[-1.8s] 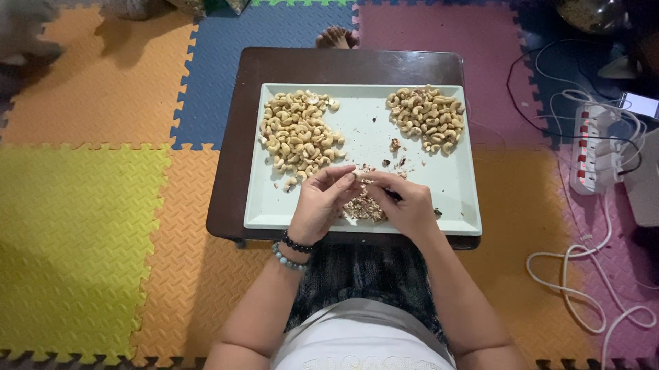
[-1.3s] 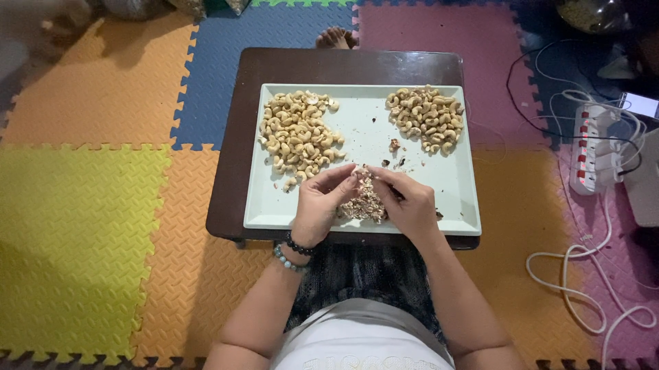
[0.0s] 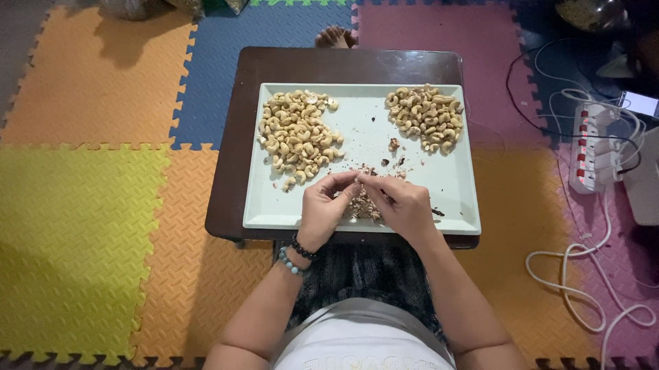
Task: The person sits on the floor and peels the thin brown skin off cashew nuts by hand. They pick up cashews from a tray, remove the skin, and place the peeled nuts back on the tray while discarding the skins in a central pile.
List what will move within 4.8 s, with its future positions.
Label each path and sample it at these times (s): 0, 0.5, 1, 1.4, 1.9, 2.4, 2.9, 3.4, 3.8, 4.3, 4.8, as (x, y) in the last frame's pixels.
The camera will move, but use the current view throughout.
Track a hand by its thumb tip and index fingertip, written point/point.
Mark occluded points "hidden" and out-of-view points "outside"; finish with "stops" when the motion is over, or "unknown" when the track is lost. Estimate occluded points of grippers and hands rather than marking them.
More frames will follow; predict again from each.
left hand: (363, 186)/(359, 171) (361, 184)/(358, 169) (359, 180)/(357, 165) (362, 181)/(358, 167) (364, 184)/(360, 172) (363, 186)/(359, 168) (355, 180)/(357, 167) stops

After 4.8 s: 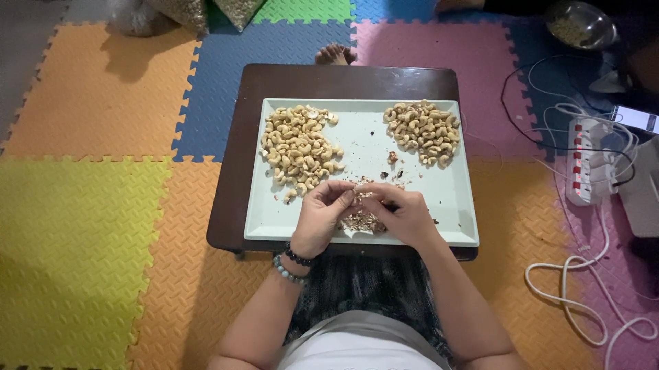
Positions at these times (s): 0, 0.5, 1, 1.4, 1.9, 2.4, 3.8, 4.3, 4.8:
small black-handled knife: (391, 207) (399, 206) (398, 205) (401, 212) (469, 155) (444, 155) (386, 208) (387, 207) (396, 207)
left hand: (355, 187)/(355, 184) (354, 190)/(356, 186) (358, 193)/(360, 189) (352, 189)/(355, 184) (337, 174)/(344, 158) (328, 179)/(346, 159) (347, 193)/(341, 172) (354, 197)/(351, 179) (355, 197)/(353, 178)
right hand: (362, 201)/(357, 187) (367, 195)/(355, 187) (374, 193)/(365, 185) (374, 203)/(368, 187) (432, 147)/(431, 121) (415, 153)/(408, 127) (359, 200)/(353, 186) (358, 196)/(355, 181) (367, 194)/(359, 183)

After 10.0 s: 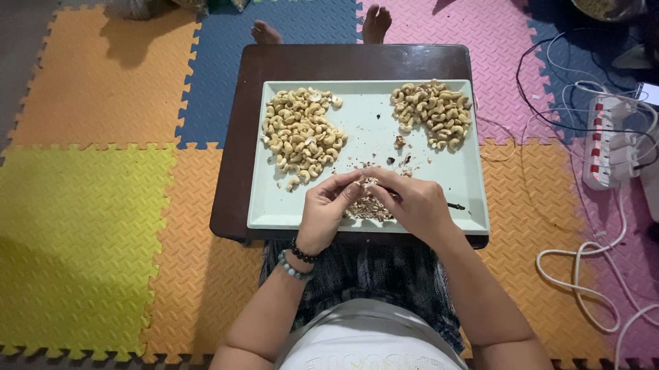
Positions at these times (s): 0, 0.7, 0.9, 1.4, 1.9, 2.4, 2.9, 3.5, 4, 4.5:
small black-handled knife: (412, 196) (397, 199) (401, 200) (403, 202) (396, 199) (401, 202) (400, 202) (398, 203) (397, 200) (393, 199)

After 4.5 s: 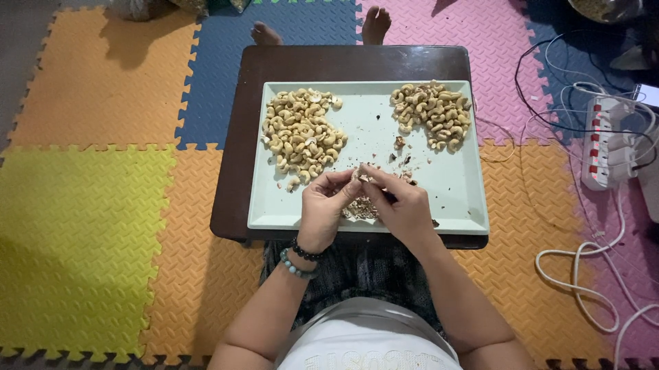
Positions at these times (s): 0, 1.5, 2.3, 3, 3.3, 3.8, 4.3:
left hand: (362, 180)/(355, 172) (364, 184)/(353, 176) (358, 174)/(353, 167) (357, 170)/(353, 160) stops

